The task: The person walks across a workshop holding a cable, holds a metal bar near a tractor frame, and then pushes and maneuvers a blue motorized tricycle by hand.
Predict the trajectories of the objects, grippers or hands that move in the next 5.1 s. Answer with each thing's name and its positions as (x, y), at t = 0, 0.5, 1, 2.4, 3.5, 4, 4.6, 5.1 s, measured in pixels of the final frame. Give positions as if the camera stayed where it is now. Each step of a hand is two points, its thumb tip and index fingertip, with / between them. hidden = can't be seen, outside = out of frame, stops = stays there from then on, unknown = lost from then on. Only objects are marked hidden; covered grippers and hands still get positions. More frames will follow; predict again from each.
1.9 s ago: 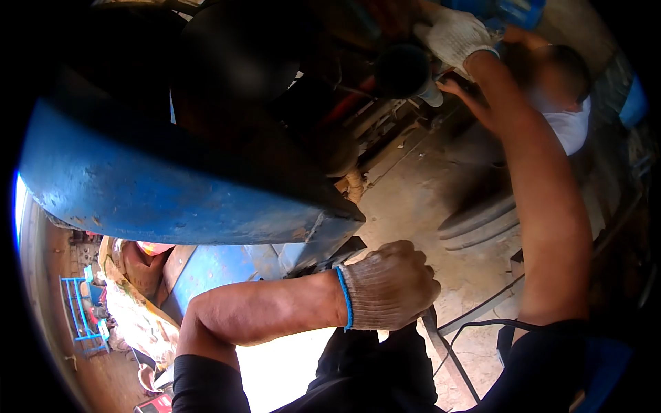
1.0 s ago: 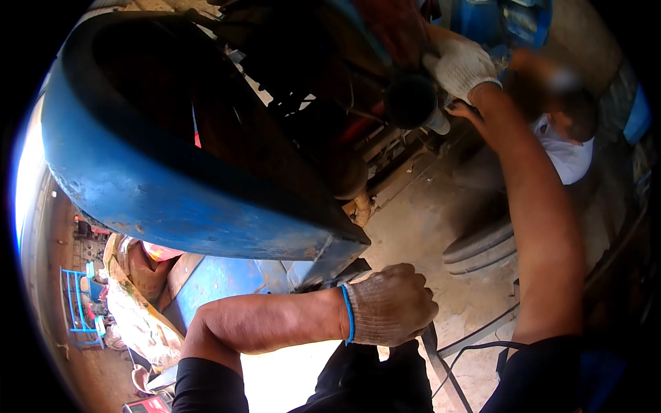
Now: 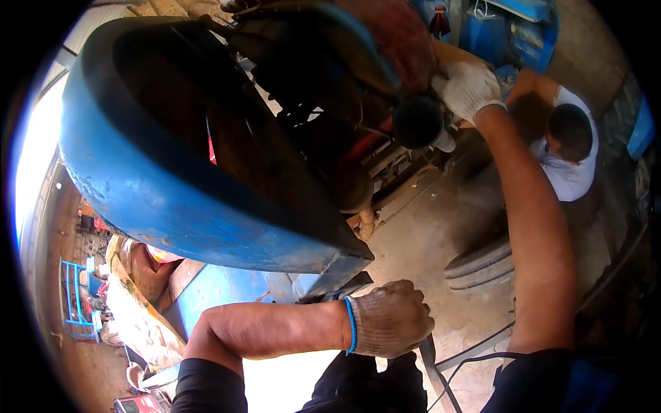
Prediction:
left hand: (414, 336)/(409, 321) (412, 335)/(408, 321) (411, 334)/(406, 321) (411, 333)/(403, 322) (412, 333)/(401, 320) (406, 322)/(398, 308) (403, 347)/(402, 332) (395, 354)/(397, 342)
right hand: (440, 75)/(448, 80) (440, 80)/(445, 80) (439, 75)/(444, 78) (439, 79)/(445, 77) (439, 79)/(436, 59) (503, 118)/(502, 97) (428, 337)/(438, 335) (420, 347)/(432, 342)

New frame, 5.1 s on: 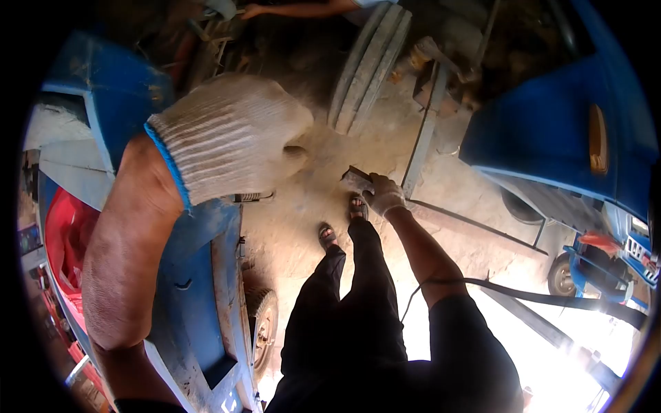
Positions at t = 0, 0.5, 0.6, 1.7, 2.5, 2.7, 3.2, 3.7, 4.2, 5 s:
left hand: (284, 145)/(273, 132) (292, 141)/(283, 127) (290, 143)/(281, 131) (294, 170)/(283, 149) (304, 184)/(293, 160) (306, 184)/(292, 164) (305, 194)/(293, 168) (298, 202)/(284, 173) (300, 206)/(287, 175) (311, 206)/(287, 181)
right hand: (365, 192)/(372, 177) (363, 189)/(376, 181) (364, 191)/(377, 182) (403, 168)/(413, 178) stops

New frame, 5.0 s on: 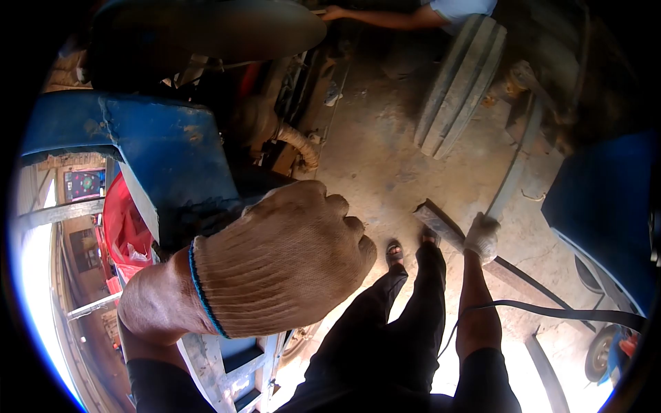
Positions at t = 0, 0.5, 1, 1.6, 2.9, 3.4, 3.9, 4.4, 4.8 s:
left hand: (346, 282)/(327, 252) (368, 280)/(354, 252) (350, 282)/(338, 254) (344, 284)/(329, 256) (353, 287)/(331, 258) unknown

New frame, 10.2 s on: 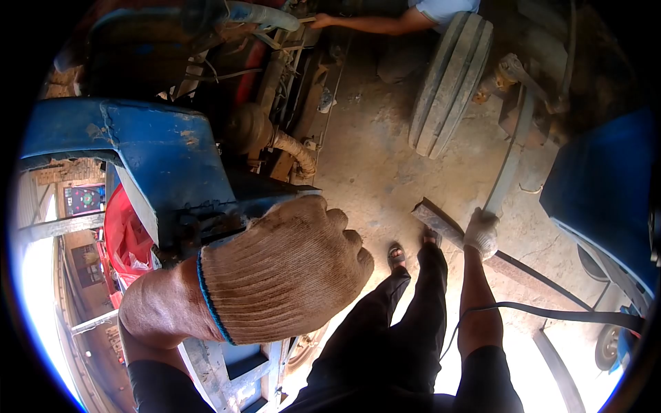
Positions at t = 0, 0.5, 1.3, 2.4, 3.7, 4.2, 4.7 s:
left hand: (345, 289)/(323, 263) (344, 290)/(325, 263) (342, 293)/(326, 266) (355, 295)/(329, 267) (369, 295)/(348, 268) (342, 292)/(325, 269) (339, 293)/(326, 268)

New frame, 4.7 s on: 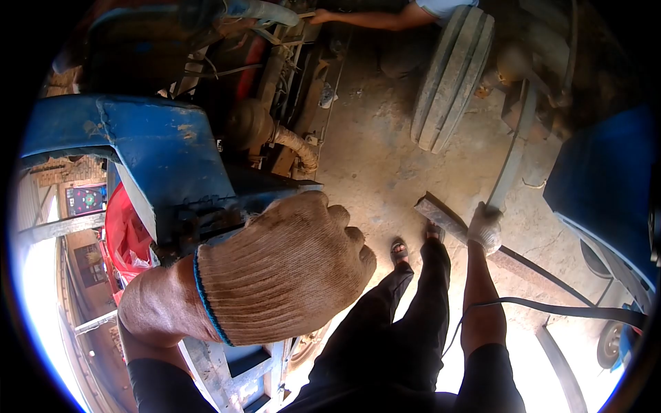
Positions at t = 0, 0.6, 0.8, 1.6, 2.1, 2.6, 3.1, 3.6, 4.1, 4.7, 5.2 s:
left hand: (341, 289)/(328, 263) (347, 285)/(326, 260) (350, 282)/(331, 255) (333, 283)/(331, 257) (333, 229)/(312, 211) unknown

